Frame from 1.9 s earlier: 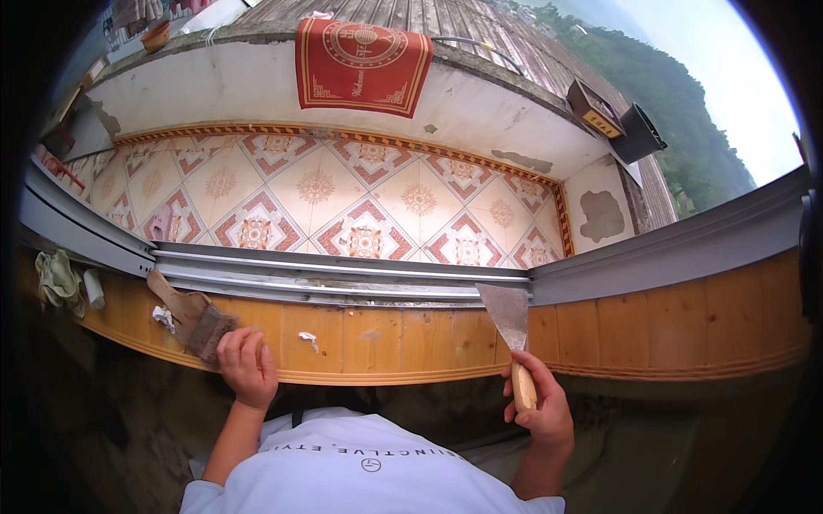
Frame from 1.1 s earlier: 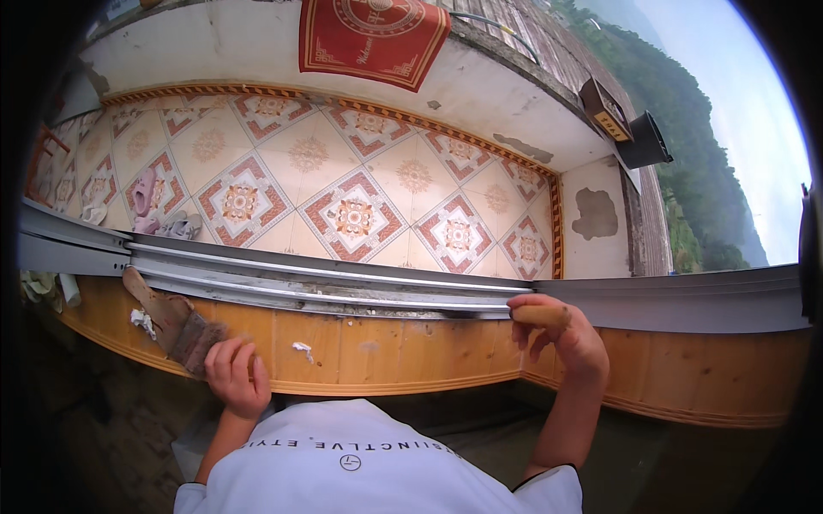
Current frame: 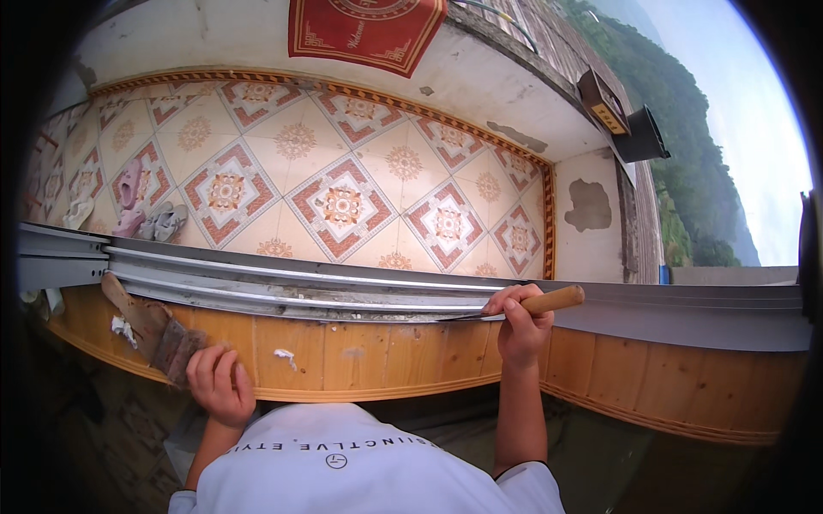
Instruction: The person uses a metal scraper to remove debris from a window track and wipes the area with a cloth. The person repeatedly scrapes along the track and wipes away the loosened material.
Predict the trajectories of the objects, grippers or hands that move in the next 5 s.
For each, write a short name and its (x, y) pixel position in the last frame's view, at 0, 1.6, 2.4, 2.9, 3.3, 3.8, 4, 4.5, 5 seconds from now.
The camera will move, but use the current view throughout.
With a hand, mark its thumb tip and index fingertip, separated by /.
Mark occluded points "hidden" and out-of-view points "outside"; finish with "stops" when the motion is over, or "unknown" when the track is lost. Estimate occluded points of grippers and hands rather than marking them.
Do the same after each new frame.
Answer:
metal scraper with wooden handle: (514, 308) (479, 298) (462, 255) (463, 254) (452, 246) (443, 241) stops
left hand: (234, 367)/(229, 352) (235, 366)/(232, 353) (235, 364)/(232, 353) (287, 372)/(287, 366) (398, 331)/(394, 320) (415, 317)/(403, 307) stops
right hand: (509, 302)/(510, 303) (476, 287)/(476, 289) (451, 239)/(452, 249) (457, 235)/(454, 250) (447, 228)/(443, 241) (435, 224)/(432, 237) stops

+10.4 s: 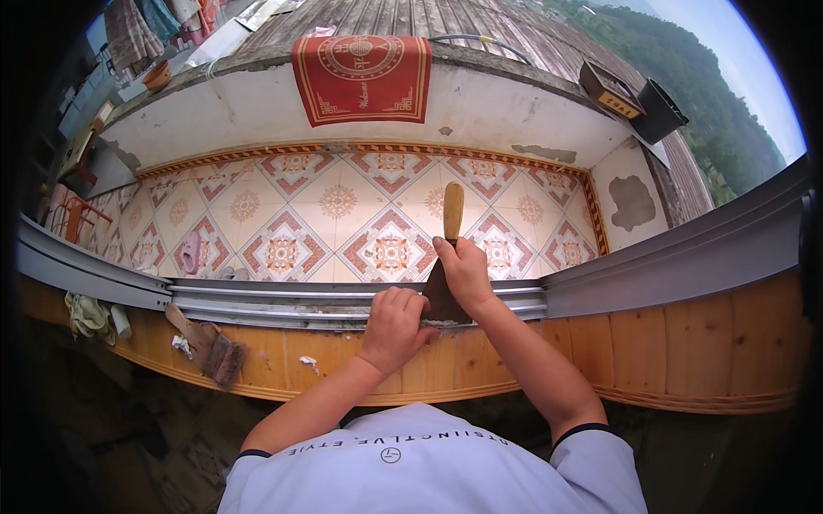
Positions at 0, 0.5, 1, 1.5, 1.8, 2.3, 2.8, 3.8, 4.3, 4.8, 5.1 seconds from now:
metal scraper with wooden handle: (449, 252) (453, 246) (458, 256) (472, 283) (481, 284) (476, 303) (486, 301) (483, 307) (474, 348) (465, 352) (484, 348)
left hand: (432, 332)/(426, 310) (417, 336)/(406, 310) (385, 348)/(386, 337) (371, 361)/(372, 346) (367, 372)/(364, 355) stops
right hand: (436, 238)/(442, 256) (442, 229)/(447, 248) (448, 242)/(450, 256) (460, 272)/(465, 282) (471, 276)/(472, 289) (465, 301)/(468, 306) (486, 288)/(482, 297) (475, 306)/(475, 304) (456, 357)/(473, 343) (446, 362)/(465, 348) (471, 355)/(485, 341)

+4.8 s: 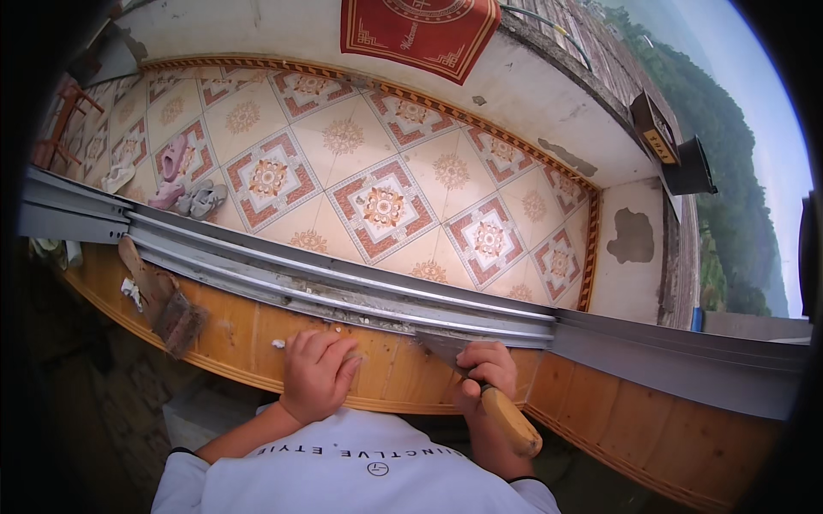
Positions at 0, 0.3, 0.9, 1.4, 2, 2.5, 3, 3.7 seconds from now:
metal scraper with wooden handle: (476, 382) (496, 381) (482, 378) (442, 330) (470, 321) (458, 267) (447, 251) (442, 246)
left hand: (355, 363)/(353, 344) (353, 363)/(353, 344) (356, 359)/(354, 343) (354, 356)/(354, 344) (353, 368)/(356, 353) (361, 364)/(360, 347) (403, 328)/(399, 292) (409, 326)/(404, 293)
right hand: (457, 394)/(472, 372) (482, 388)/(495, 369) (457, 366)/(469, 360) (418, 324)/(427, 328) (447, 312)/(453, 317) (436, 257)/(442, 266) (426, 241)/(428, 248) (421, 235)/(427, 245)

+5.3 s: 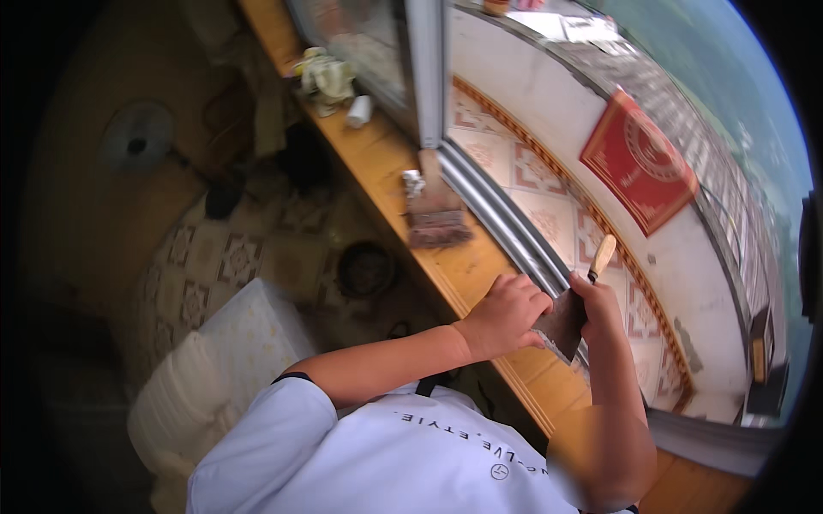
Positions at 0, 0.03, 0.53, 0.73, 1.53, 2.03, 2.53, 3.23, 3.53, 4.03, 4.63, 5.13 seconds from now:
metal scraper with wooden handle: (581, 293) (574, 289) (406, 250) (360, 257) (357, 250) (322, 235) (474, 281) (654, 440) (644, 435) (612, 431) (595, 434) (584, 412)
left hand: (540, 343)/(544, 312) (532, 342)/(535, 310) (365, 313)/(353, 282) (322, 298)/(311, 273) (295, 312)/(288, 304) (300, 274)/(295, 267) (391, 255)/(384, 245) (475, 280)/(472, 252) (473, 279)/(472, 254) (466, 278)/(467, 257) unknown
right hand: (570, 272)/(569, 282) (562, 268)/(561, 279) (388, 238)/(393, 249) (346, 242)/(349, 251) (353, 248)/(357, 255) (312, 229)/(310, 224) (470, 278)/(467, 263) (660, 427)/(654, 425) (644, 415)/(639, 419) (612, 410)/(615, 411) (592, 410)/(601, 402) (580, 387)/(589, 380)

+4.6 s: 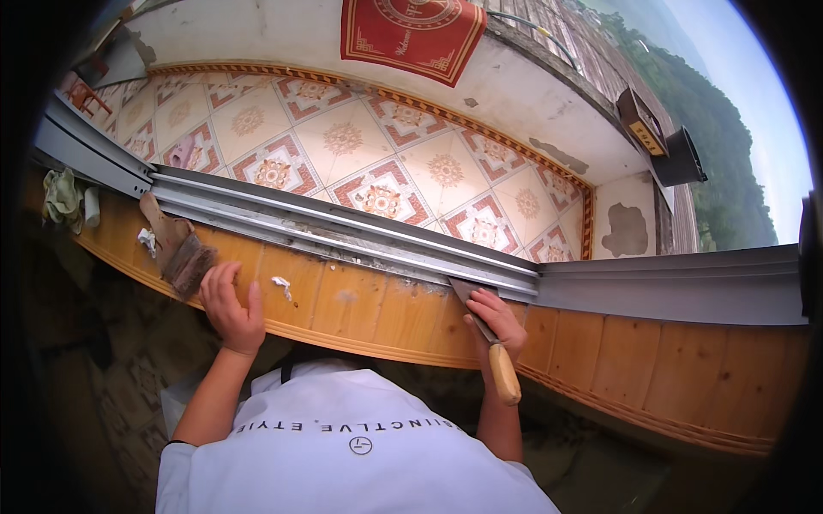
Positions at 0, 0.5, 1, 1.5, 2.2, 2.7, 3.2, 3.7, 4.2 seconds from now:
metal scraper with wooden handle: (490, 337) (456, 329) (413, 327) (388, 318) (343, 296) (319, 286) (289, 300) (364, 262) (351, 258)
right hand: (469, 314)/(473, 302) (433, 307)/(437, 295) (397, 301)/(401, 290) (378, 298)/(375, 281) (336, 290)/(332, 268) (317, 278)/(307, 264) (297, 278)/(284, 258) (347, 261)/(339, 248) (333, 261)/(329, 251)

